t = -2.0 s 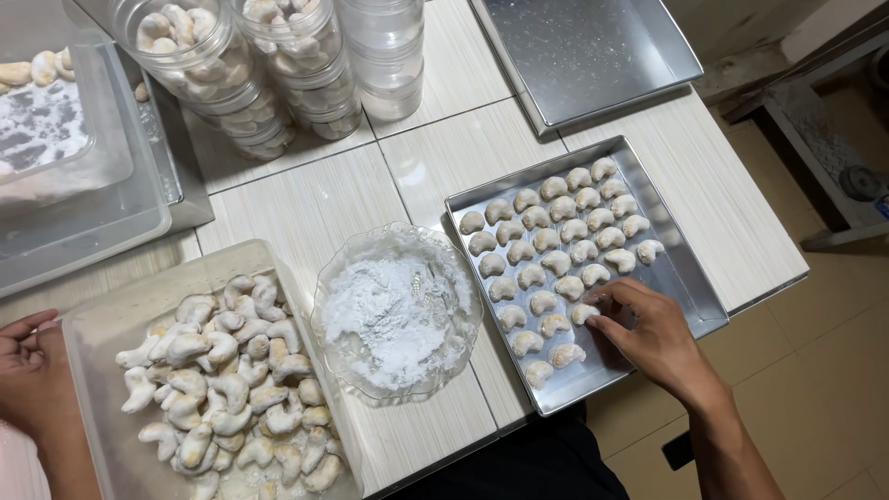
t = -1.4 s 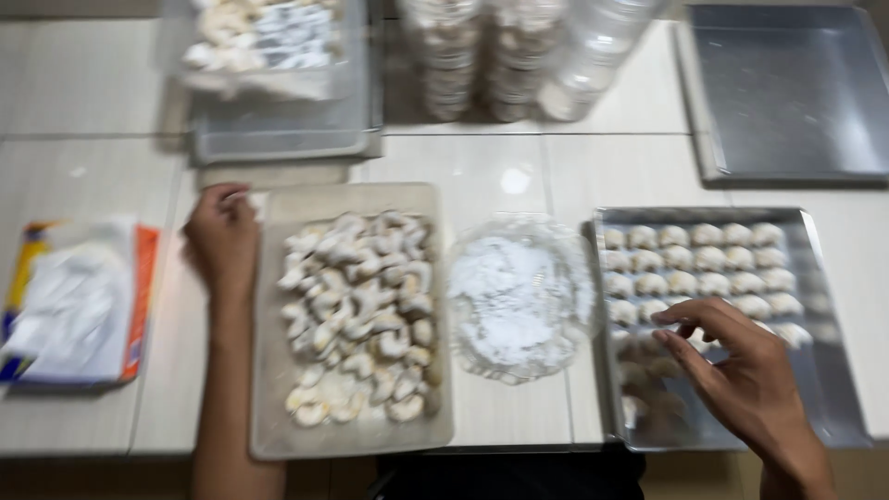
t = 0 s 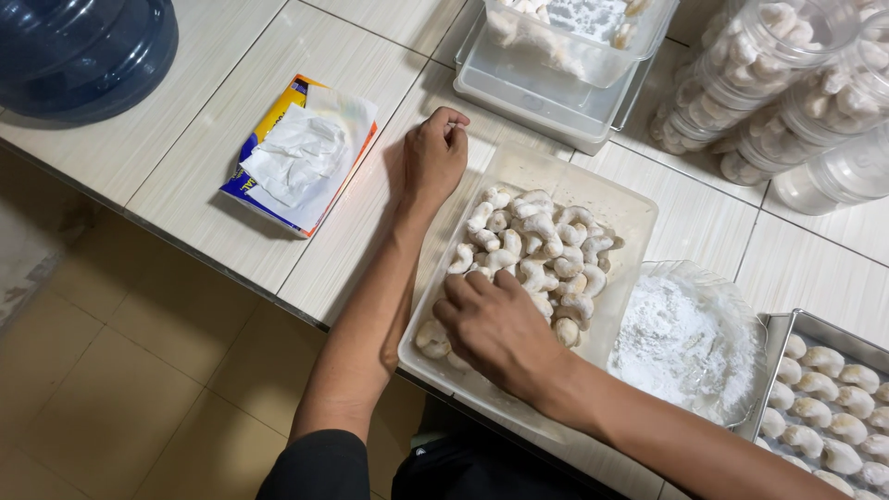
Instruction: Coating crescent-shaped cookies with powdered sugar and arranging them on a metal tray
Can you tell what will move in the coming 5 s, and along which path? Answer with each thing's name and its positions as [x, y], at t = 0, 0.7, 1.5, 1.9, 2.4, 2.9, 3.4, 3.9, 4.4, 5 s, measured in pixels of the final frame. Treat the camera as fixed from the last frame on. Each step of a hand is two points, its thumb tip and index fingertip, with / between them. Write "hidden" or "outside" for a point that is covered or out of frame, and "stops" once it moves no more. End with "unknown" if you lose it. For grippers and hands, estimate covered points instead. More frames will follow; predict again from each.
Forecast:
sugared crescent cookie: hidden [700, 355] [666, 382] [647, 372] [657, 375] [658, 369] [655, 375] [647, 375] [654, 367] [686, 377]
right hand: [454, 330]/[453, 319] [691, 366]/[684, 349] [666, 386]/[670, 394] [657, 380]/[647, 373] [667, 386]/[657, 378] [668, 384]/[666, 365] [663, 392]/[664, 372] [655, 382]/[653, 372] [665, 383]/[663, 371] [686, 389]/[689, 367]

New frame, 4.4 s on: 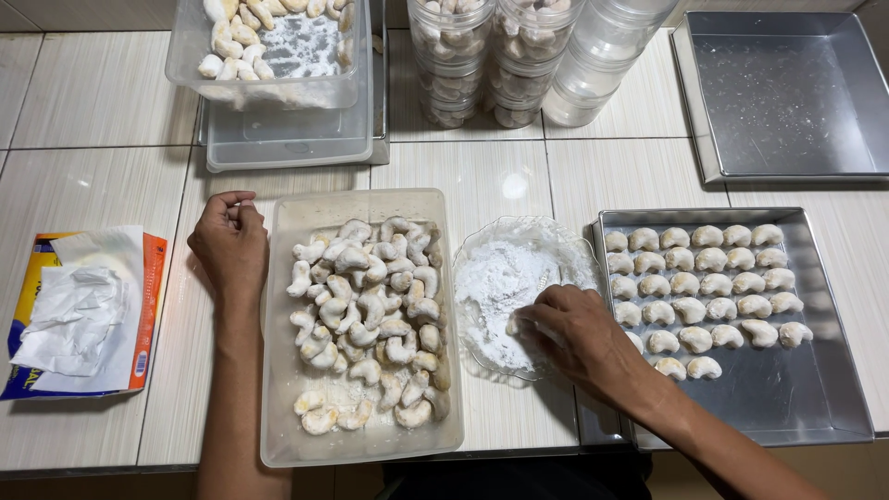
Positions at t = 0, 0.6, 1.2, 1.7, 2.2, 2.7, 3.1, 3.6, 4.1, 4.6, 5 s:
sugared crescent cookie: [514, 325] [532, 324] [733, 395] [707, 399] hidden hidden hidden hidden hidden hidden hidden
sugared crescent cookie: hidden hidden hidden hidden hidden hidden hidden hidden hidden [401, 347] [534, 320]
left hand: [241, 207]/[251, 200] [242, 210]/[254, 195] [218, 215]/[230, 200] [222, 215]/[233, 200] [237, 220]/[250, 201] [243, 213]/[252, 201] stops
right hand: [528, 334]/[522, 324] [538, 334]/[530, 314] [740, 410]/[738, 386] [717, 406]/[707, 389] [673, 348]/[666, 343] [452, 365]/[437, 360] [402, 346]/[379, 349] [369, 377]/[377, 376] [373, 395]/[368, 399] [404, 359]/[392, 345] [541, 333]/[539, 314]

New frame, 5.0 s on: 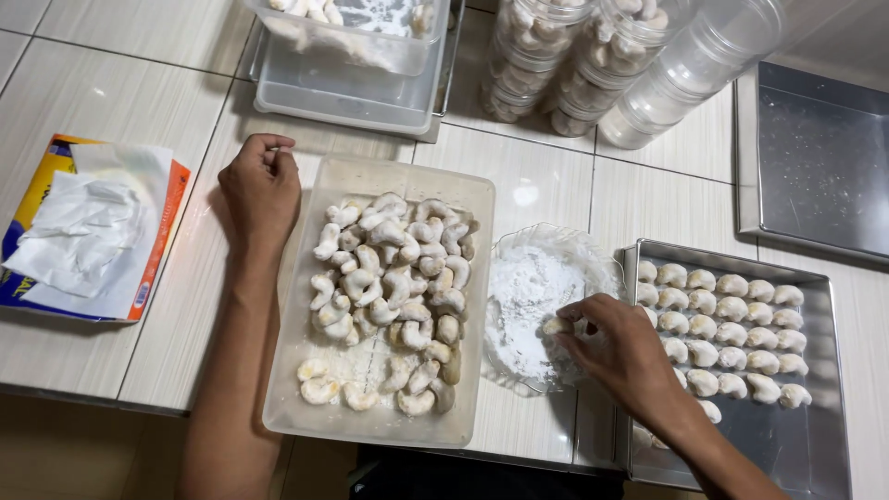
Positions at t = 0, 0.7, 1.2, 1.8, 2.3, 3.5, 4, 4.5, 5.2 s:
sugared crescent cookie: [556, 326] [532, 332] [532, 337] [532, 338] [536, 336] [550, 339] [558, 337] [571, 330] [753, 369]
left hand: [277, 155]/[291, 150] [278, 156]/[292, 155] [278, 159]/[293, 154] [275, 158]/[291, 152] [276, 156]/[292, 149] [278, 156]/[291, 148] [279, 155]/[289, 150] [278, 160]/[293, 149] [251, 161]/[264, 143]
right hand: [561, 340]/[562, 322] [535, 342]/[531, 328] [541, 343]/[538, 336] [539, 343]/[534, 334] [544, 351]/[543, 334] [542, 357]/[541, 333] [563, 342]/[564, 337] [576, 347]/[566, 324] [741, 387]/[749, 357]

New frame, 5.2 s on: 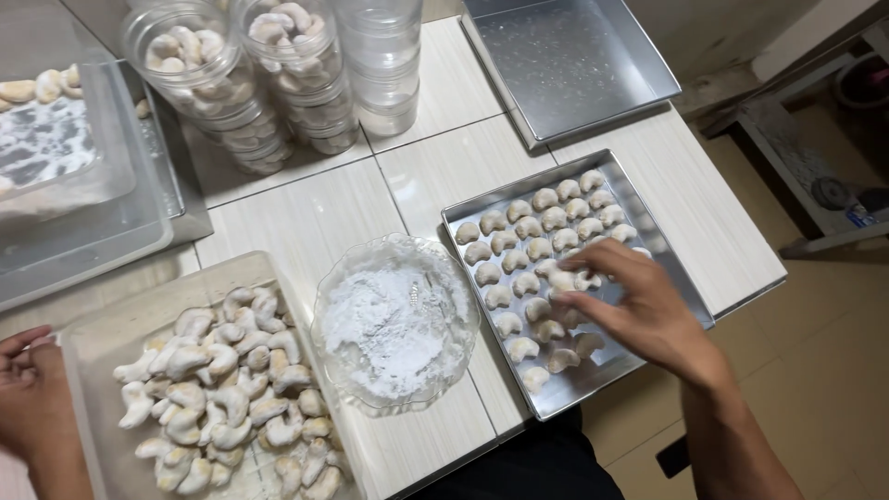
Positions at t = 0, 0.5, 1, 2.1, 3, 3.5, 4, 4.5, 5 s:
sugared crescent cookie: [563, 281] [605, 300] [598, 304] hidden hidden hidden [596, 312] stops
sugared crescent cookie: hidden hidden hidden hidden [239, 468] [397, 326] [403, 336] [377, 358] [393, 361]
right hand: [560, 303]/[558, 271] [598, 312]/[611, 288] [610, 308]/[604, 294] [311, 432]/[305, 436] [256, 463]/[254, 460] [411, 338]/[399, 327] [404, 339]/[401, 328] [384, 363]/[378, 358] [398, 365]/[405, 366]

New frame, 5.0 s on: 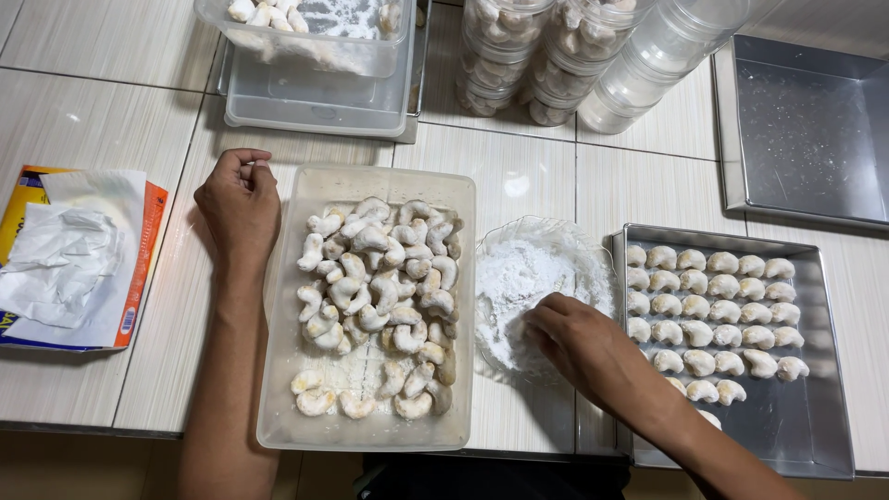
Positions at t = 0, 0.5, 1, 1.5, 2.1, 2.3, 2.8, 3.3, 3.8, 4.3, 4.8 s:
sugared crescent cookie: [528, 331] [537, 335] [522, 334] [529, 330] [530, 334] [532, 333] [547, 336] [748, 402] [730, 423] stops
left hand: [254, 170]/[269, 163] [257, 171]/[272, 163] [255, 171]/[269, 162] [255, 171]/[270, 161] [257, 172]/[270, 161] [254, 175]/[269, 159] [237, 174]/[250, 158] [223, 175]/[236, 162] [225, 175]/[239, 159] [229, 181]/[242, 159] [249, 177]/[266, 163]
right hand: [532, 337]/[536, 342] [542, 339]/[536, 338] [530, 342]/[526, 338] [536, 339]/[525, 327] [537, 348]/[532, 328] [540, 349]/[528, 330] [559, 337]/[555, 326] [757, 422]/[760, 390] [738, 431]/[737, 412] [773, 421]/[765, 400] [572, 329]/[547, 329]

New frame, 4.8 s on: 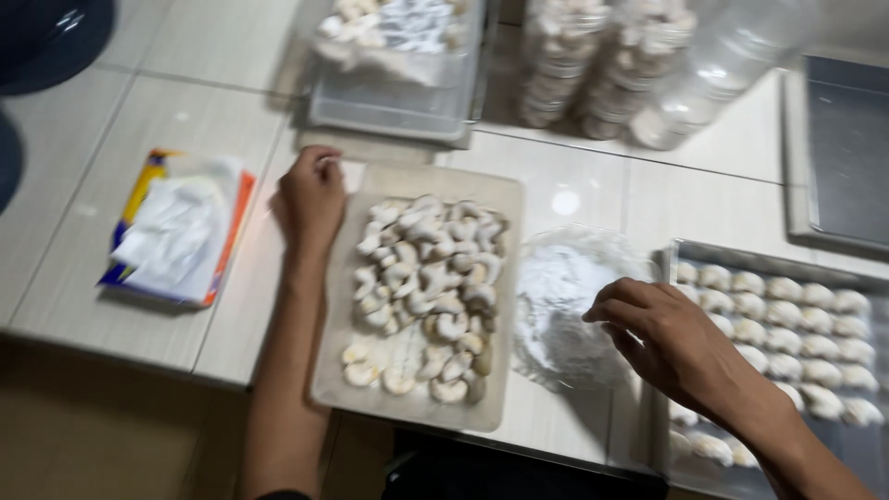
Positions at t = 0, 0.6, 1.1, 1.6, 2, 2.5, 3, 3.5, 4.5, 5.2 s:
sugared crescent cookie: [356, 354] [356, 354] [348, 351] [483, 311] [592, 323] [575, 337] [562, 336] [579, 345] [585, 342] [672, 320]
right hand: [613, 327]/[587, 325] [415, 377]/[412, 381] [365, 359]/[363, 354] [487, 329]/[478, 297] [603, 337]/[591, 323] [594, 344]/[582, 338] [569, 350]/[565, 332] [577, 351]/[581, 342] [593, 343]/[587, 344] [674, 329]/[663, 306]

